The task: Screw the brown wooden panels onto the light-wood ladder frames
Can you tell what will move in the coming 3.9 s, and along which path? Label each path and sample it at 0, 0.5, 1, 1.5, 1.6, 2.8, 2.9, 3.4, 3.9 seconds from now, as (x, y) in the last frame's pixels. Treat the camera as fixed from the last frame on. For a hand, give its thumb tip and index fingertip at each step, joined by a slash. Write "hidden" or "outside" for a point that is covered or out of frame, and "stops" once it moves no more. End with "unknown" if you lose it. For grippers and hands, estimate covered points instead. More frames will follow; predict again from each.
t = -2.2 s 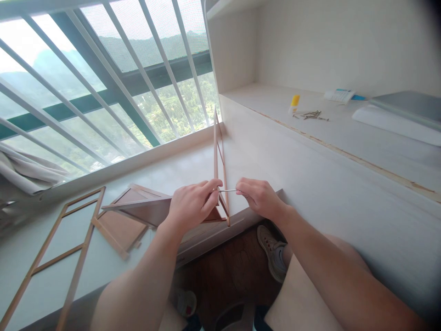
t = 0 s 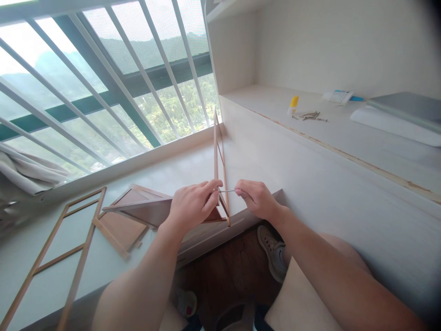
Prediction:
right hand: (236, 192)/(239, 200) (239, 185)/(244, 201) (237, 196)/(241, 203) (238, 189)/(243, 208) (238, 189)/(243, 209) (237, 194)/(235, 199) (238, 194)/(235, 199) (237, 189)/(238, 204) (237, 188)/(240, 207)

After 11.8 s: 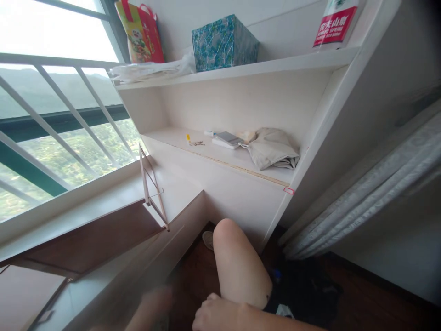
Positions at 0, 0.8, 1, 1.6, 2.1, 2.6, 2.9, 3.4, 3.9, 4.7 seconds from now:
right hand: outside (134, 318)/(142, 310) (164, 289)/(173, 278) (179, 232)/(181, 230) (170, 186)/(172, 177) (164, 197)/(164, 187) (165, 196)/(164, 188) stops

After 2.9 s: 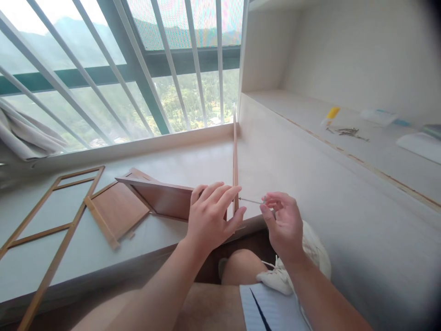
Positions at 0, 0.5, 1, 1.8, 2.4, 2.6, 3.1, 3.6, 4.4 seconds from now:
left hand: (243, 208)/(242, 192) (243, 214)/(242, 195) stops
right hand: (264, 208)/(270, 195) (261, 208)/(264, 196) (262, 208)/(264, 199) (261, 206)/(263, 197) (261, 205)/(259, 206) (261, 204)/(259, 211) (260, 204)/(255, 205) (264, 205)/(255, 204) (261, 202)/(257, 219)

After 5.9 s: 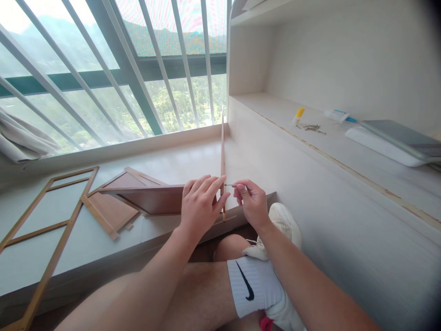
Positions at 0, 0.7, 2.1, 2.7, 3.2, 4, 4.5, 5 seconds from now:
right hand: (240, 184)/(233, 187) (239, 184)/(234, 195) (239, 184)/(234, 194) (239, 182)/(241, 199) (242, 180)/(239, 193) (239, 184)/(234, 191) stops

